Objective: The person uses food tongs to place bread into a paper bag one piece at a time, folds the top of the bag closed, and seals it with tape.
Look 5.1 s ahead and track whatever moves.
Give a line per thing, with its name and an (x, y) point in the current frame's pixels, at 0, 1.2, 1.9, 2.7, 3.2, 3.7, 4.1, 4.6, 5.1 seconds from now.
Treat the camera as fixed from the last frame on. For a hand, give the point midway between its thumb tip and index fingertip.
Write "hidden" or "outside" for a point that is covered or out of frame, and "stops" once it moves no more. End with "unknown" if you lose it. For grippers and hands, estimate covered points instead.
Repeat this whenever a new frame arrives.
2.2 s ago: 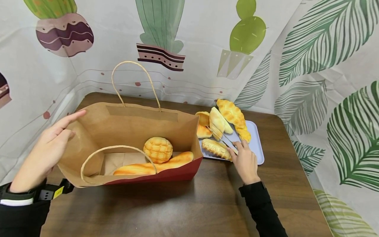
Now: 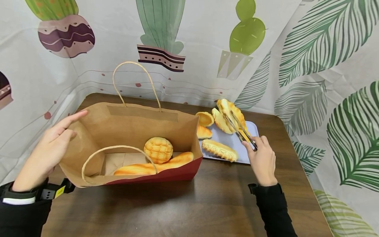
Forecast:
metal food tongs: (242, 131) (228, 125) (188, 133) (166, 147) (163, 150) (164, 150) (169, 148) (189, 137) (229, 133)
pale oblong bread piece: (227, 115) (195, 98) (150, 119) (144, 146) (150, 154) (148, 166) stops
right hand: (244, 140) (235, 138) (198, 142) (180, 149) (179, 151) (180, 152) (183, 151) (201, 143) (235, 143)

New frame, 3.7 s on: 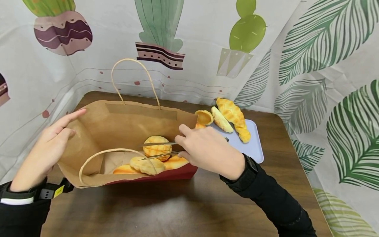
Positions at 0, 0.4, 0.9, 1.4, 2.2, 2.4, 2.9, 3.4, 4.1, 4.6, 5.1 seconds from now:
metal food tongs: (163, 149) (169, 147) (188, 136) (229, 132) (229, 154) (229, 154) (228, 154) (226, 156) (228, 153) (231, 151) (233, 145)
ridged long bread roll: (220, 149) (220, 149) (220, 149) (220, 149) (220, 149) (220, 149) (220, 148) (219, 149) (221, 147) (221, 144) (219, 134)
right hand: (180, 151) (182, 150) (201, 143) (235, 143) (234, 163) (234, 164) (232, 163) (230, 165) (233, 162) (235, 160) (239, 155)

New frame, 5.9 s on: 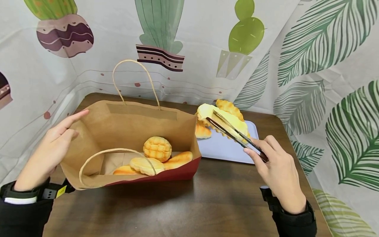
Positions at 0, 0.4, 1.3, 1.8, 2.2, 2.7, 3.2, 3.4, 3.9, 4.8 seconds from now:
metal food tongs: (236, 135) (237, 130) (172, 128) (152, 132) (130, 154) (122, 160) (125, 164) (126, 159) (143, 137) (198, 115)
ridged long bread roll: (223, 122) (223, 116) (160, 123) (148, 130) (131, 163) (126, 169) (127, 167) (126, 158) (131, 149) (131, 149)
right hand: (244, 148) (246, 143) (189, 138) (173, 142) (149, 153) (141, 160) (143, 158) (145, 155) (156, 140) (206, 127)

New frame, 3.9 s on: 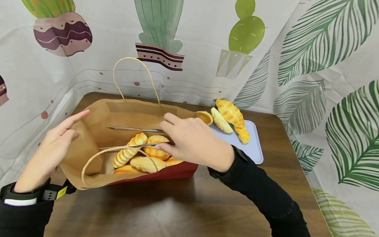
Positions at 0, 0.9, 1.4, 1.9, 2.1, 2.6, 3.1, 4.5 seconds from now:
metal food tongs: (142, 138) (198, 115) (227, 119) (235, 127) (236, 129) (236, 132) stops
right hand: (156, 141) (206, 128) (231, 130) (238, 136) (239, 137) (238, 140) (237, 140) (240, 143)

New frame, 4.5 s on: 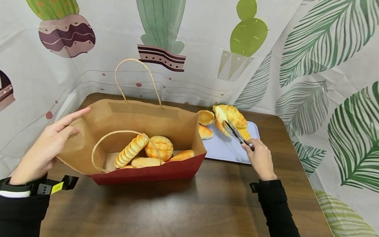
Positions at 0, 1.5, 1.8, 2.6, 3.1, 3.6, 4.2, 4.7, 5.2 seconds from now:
metal food tongs: (238, 135) (202, 123) (196, 120) (193, 122) (185, 131) (178, 140) (179, 136) (191, 125) (224, 112)
pale wedge-shaped pastry: (222, 121) (165, 105) (159, 105) (153, 107) (155, 128) (157, 143) (167, 155) stops
right hand: (241, 144) (214, 134) (212, 133) (210, 134) (202, 138) (197, 142) (192, 139) (205, 131) (232, 123)

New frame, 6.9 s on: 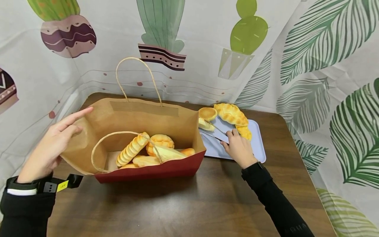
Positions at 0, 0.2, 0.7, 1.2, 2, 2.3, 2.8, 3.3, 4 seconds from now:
metal food tongs: (216, 132) (215, 131) (215, 129) (216, 128) (226, 125) (228, 122) (226, 120) (185, 121) (143, 128)
golden-topped flat bread piece: (205, 125) (206, 124) (206, 123) (205, 123) (203, 110) (202, 103) (191, 95) (145, 111) (125, 136)
right hand: (222, 140) (221, 137) (220, 136) (222, 138) (231, 136) (234, 134) (234, 131) (202, 130) (158, 124)

